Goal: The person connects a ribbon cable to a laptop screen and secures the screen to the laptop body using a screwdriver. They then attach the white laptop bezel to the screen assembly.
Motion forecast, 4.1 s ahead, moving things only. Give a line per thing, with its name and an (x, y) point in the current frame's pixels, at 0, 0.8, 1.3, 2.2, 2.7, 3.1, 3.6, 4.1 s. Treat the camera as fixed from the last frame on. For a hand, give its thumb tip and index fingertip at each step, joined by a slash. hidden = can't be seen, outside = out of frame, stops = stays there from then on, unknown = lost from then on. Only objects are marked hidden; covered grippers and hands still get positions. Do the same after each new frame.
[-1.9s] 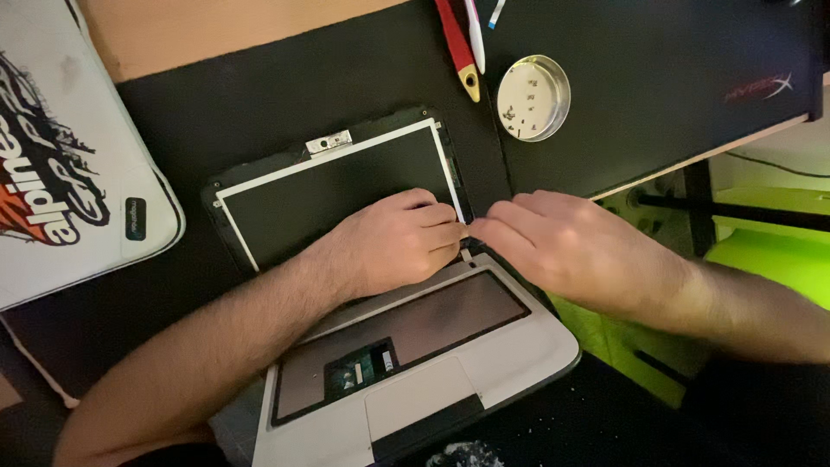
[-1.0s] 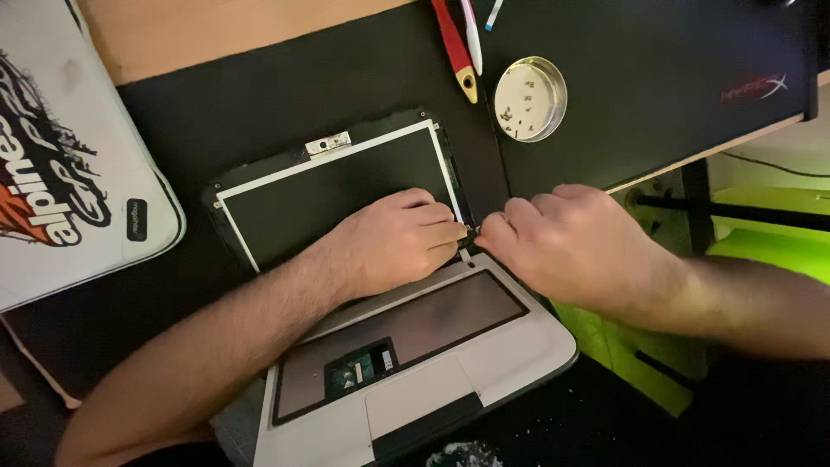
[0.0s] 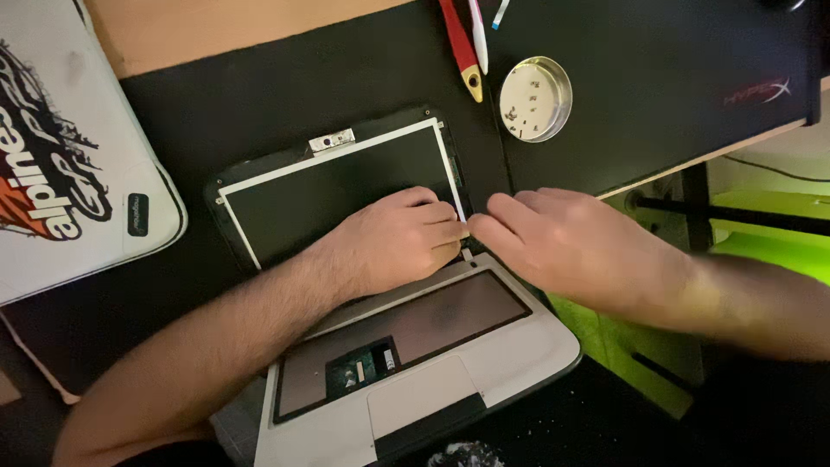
red-orange screwdriver: hidden hidden hidden hidden hidden (501, 239) (611, 78) (613, 71)
left hand: (449, 236)/(446, 244) (451, 232)/(446, 243) (454, 241)/(452, 226) (457, 235)/(451, 227) (456, 232)/(447, 226) (448, 239)/(467, 232) (465, 233)/(472, 229) outside
right hand: (527, 219)/(507, 240) (489, 233)/(525, 249) (504, 235)/(513, 242) (533, 231)/(521, 249) (554, 231)/(514, 251) (529, 228)/(528, 236) (606, 80)/(619, 78) (478, 188)/(484, 182)

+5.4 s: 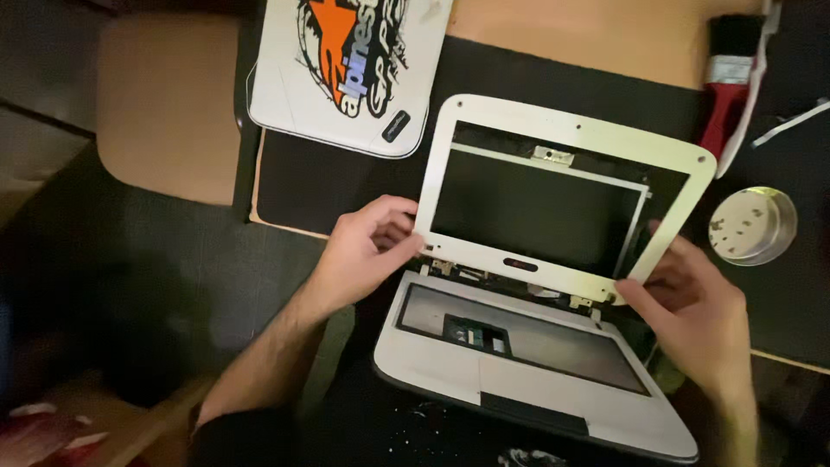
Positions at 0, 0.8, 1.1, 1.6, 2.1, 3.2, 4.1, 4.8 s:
white laptop: (512, 296) (509, 294) (511, 295) (513, 308) (530, 267) (540, 263) (539, 262) (532, 263)
white laptop screen bezel: (551, 197) (538, 214) (533, 216) (534, 226) (553, 184) (567, 181) stops
left hand: (421, 241)/(424, 217) (423, 253)/(404, 249) (423, 258)/(417, 213) (420, 256)/(442, 229) (428, 219)/(448, 187) (478, 245)/(424, 108) (435, 224)/(451, 163) (433, 224)/(450, 171)
right hand: (624, 284)/(649, 227) (607, 302)/(651, 238) (600, 300)/(657, 233) (623, 306)/(624, 263) (648, 273)/(659, 229) (599, 272)/(766, 175) (619, 273)/(761, 179) (643, 276)/(663, 229)

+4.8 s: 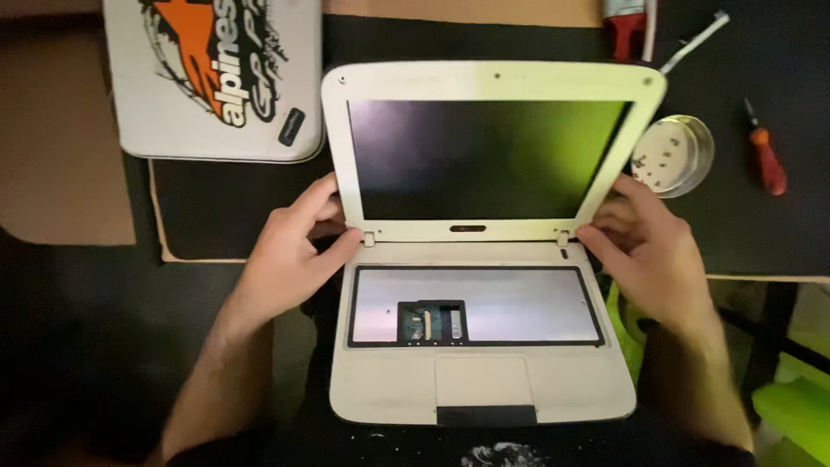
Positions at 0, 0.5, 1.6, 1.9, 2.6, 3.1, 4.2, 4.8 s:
left hand: (360, 232)/(365, 172) (411, 242)/(344, 157) (357, 229)/(369, 211) (359, 236)/(368, 211) (357, 240)/(356, 222) (404, 237)/(338, 157) (434, 250)/(351, 101) (473, 247)/(556, 134)
right hand: (582, 234)/(593, 183) (535, 243)/(665, 114) (588, 227)/(587, 209) (579, 234)/(575, 218) (573, 238)/(595, 181) (542, 238)/(633, 146) (529, 244)/(652, 112) (556, 217)/(541, 140)

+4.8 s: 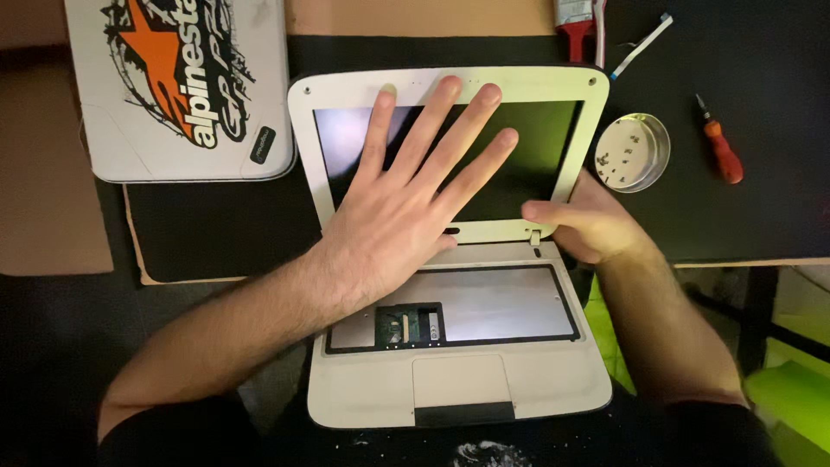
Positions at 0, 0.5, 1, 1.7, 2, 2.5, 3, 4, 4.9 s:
white laptop screen bezel: (449, 161) (451, 163) (443, 163) (455, 161) (460, 156) (455, 161) (459, 161) (458, 162) (463, 191)
left hand: (447, 246)/(512, 130) (451, 251)/(519, 123) (333, 205)/(330, 166) (320, 194)/(334, 165) (321, 184)/(339, 163) (308, 155)/(327, 157) (302, 122)/(322, 119) (296, 79)/(319, 105) (277, 159)/(311, 129)
right hand: (523, 211)/(507, 138) (523, 211)/(502, 155) (556, 203)/(548, 183) (576, 187)/(565, 174) (576, 168)/(565, 154) (590, 151)/(577, 157) (605, 124)/(591, 125) (625, 92)/(602, 107) (652, 148)/(632, 117)

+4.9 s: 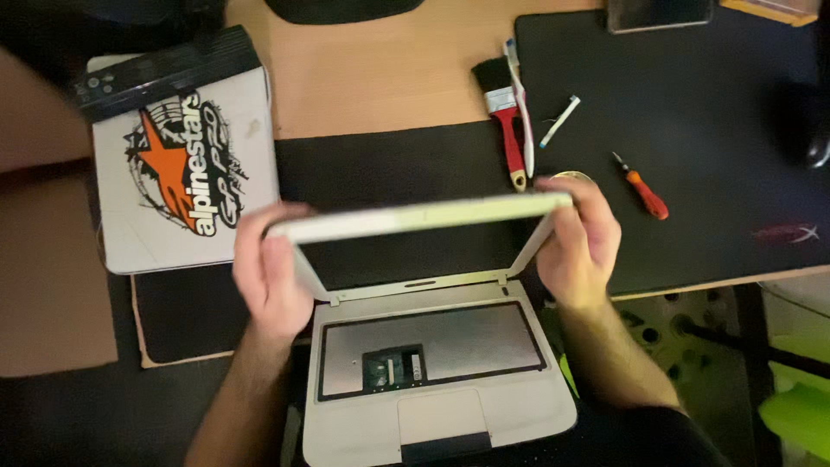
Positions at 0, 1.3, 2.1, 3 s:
white laptop: (424, 305) (438, 358) (432, 357) (428, 358)
white laptop screen bezel: (421, 250) (442, 311) (436, 307) (428, 313)
left hand: (266, 239)/(293, 213) (291, 334)/(335, 296) (291, 325)/(331, 296) (331, 320)/(341, 305)
right hand: (567, 201)/(549, 179) (600, 289)/(579, 272) (605, 288)/(583, 262) (539, 299)/(534, 277)

